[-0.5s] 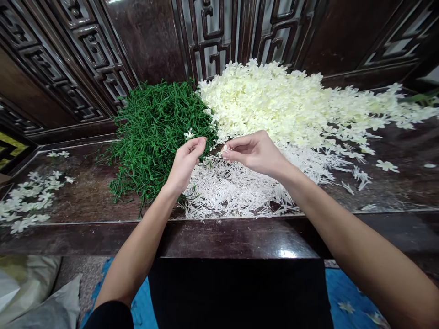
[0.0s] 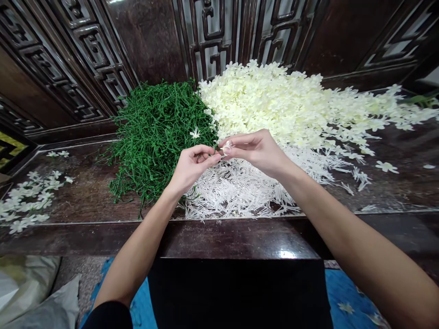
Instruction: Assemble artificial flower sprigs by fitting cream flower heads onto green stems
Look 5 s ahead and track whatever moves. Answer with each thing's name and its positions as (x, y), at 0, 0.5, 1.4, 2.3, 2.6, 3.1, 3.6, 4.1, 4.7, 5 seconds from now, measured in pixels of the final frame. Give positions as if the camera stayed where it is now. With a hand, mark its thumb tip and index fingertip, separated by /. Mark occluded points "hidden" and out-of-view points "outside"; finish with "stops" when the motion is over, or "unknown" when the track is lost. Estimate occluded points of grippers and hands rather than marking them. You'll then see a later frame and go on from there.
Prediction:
green stem sprig with cream flower: (199, 139) (201, 141) (203, 151) (208, 148) (208, 149) (210, 150) (206, 145) (209, 144) (211, 148) (212, 148)
cream flower head: (227, 146) (228, 146) (226, 150) (223, 153) (222, 154) (222, 155) (223, 146) (226, 149) (223, 154) (221, 154)
right hand: (221, 154)/(221, 151) (224, 151)/(224, 156) (223, 154)/(221, 158) (227, 155)/(223, 164) (227, 155)/(224, 164) (226, 158)/(222, 165) (224, 166)/(214, 136) (224, 156)/(222, 156) (225, 159)/(222, 162) (224, 158)/(220, 161)

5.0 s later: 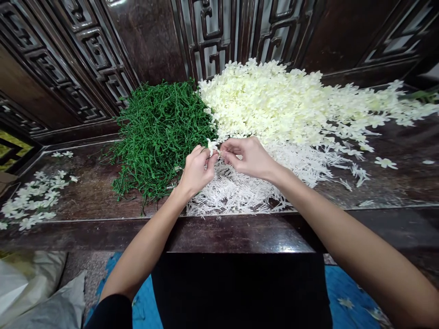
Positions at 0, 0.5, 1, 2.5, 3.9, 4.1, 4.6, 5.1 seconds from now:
green stem sprig with cream flower: (213, 146) (135, 167) hidden hidden hidden hidden hidden hidden
cream flower head: (221, 152) (141, 176) hidden hidden hidden hidden hidden hidden
cream flower head: hidden hidden hidden (229, 144) (215, 148) (217, 149) (224, 151) (225, 146)
left hand: (216, 155)/(217, 161) (134, 179)/(135, 182) unknown
right hand: (224, 156)/(220, 159) (205, 178)/(206, 180) (203, 188)/(199, 191) (227, 148)/(228, 142) (236, 157)/(228, 156) (230, 155)/(230, 155) (227, 152)/(228, 150) (223, 151)/(228, 149)

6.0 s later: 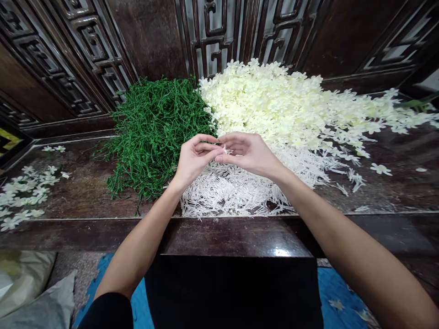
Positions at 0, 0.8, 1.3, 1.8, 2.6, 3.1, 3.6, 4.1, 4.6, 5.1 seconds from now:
branched green stem: hidden (214, 154) (213, 147) (218, 147) (217, 165) (216, 165) (216, 165) (216, 165) (216, 165) (218, 170)
left hand: (226, 152)/(216, 143) (204, 160)/(215, 162) (210, 149)/(214, 151) (217, 150)/(222, 149) (218, 149)/(220, 151) (216, 150)/(219, 151) (214, 151)/(219, 152) (215, 152)/(219, 153) (216, 145)/(219, 144) (217, 148)/(219, 151)
right hand: (216, 163)/(214, 142) (222, 152)/(222, 154) (225, 148)/(224, 149) (221, 149)/(221, 152) (223, 149)/(222, 152) (224, 148)/(220, 154) (227, 149)/(219, 157) (230, 150)/(221, 162) (223, 145)/(220, 145) (227, 146)/(220, 151)

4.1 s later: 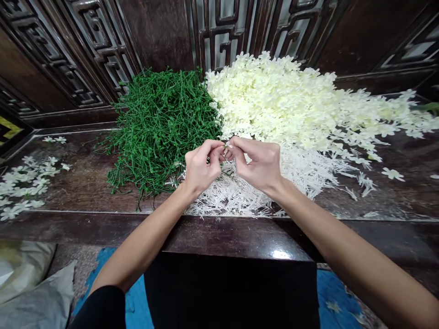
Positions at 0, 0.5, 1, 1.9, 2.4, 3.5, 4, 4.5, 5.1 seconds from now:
cream flower head: (228, 146) (231, 139) (230, 142) (231, 144) (226, 131) (195, 128) (200, 143) (194, 137) (194, 140)
left hand: (220, 148)/(225, 150) (223, 141)/(226, 140) (224, 144)/(225, 148) (218, 147)/(227, 148) (218, 136)/(221, 137) (230, 142)/(226, 135) (216, 142)/(214, 134) (220, 142)/(223, 142) (232, 146)/(226, 142)
right hand: (237, 147)/(227, 160) (230, 142)/(228, 141) (234, 143)/(226, 148) (224, 147)/(229, 155) (227, 139)/(228, 131) (227, 142)/(230, 145) (242, 145)/(241, 153) (241, 147)/(241, 157) (228, 149)/(233, 139)

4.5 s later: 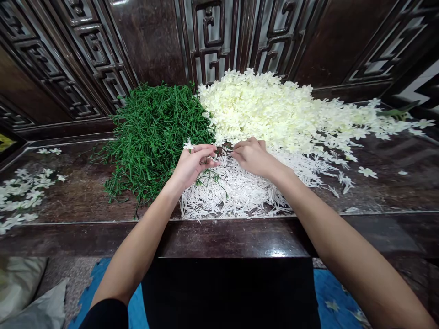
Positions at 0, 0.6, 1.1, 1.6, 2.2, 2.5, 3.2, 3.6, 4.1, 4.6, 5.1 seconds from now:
left hand: (213, 149)/(216, 149) (224, 153)/(218, 149) (218, 149)/(217, 150) (219, 151)/(218, 153) (222, 154)/(218, 154) (223, 153)/(218, 153) (218, 153)/(217, 150) stops
right hand: (233, 153)/(234, 163) (220, 155)/(224, 146) (231, 166)/(237, 164) (229, 151)/(227, 151) (224, 156)/(217, 160) (223, 157)/(223, 155) (227, 152)/(225, 155) (226, 154)/(224, 158) (225, 151)/(224, 154) (226, 151)/(224, 157) (224, 151)/(228, 151)

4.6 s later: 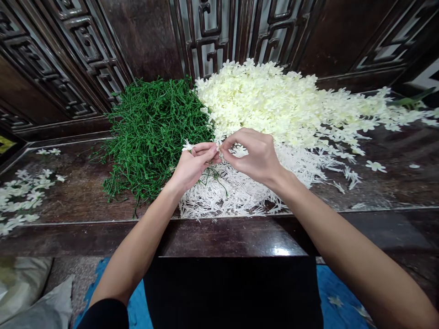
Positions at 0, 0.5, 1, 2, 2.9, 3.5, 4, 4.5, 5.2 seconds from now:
cream flower head: (188, 146) (189, 145) (189, 146) (185, 145) (194, 151) (198, 152) (202, 154) (200, 157) (205, 161)
cream flower head: (217, 147) (217, 146) (218, 147) (218, 144) (221, 147) (225, 142) (224, 143) (222, 145) (220, 147)
right hand: (225, 148)/(223, 154) (222, 148)/(227, 148) (225, 148)/(223, 152) (214, 159)/(216, 137) (217, 153)/(220, 157) (224, 147)/(226, 149) (222, 148)/(223, 153) (222, 148)/(220, 154) (222, 150)/(217, 158)

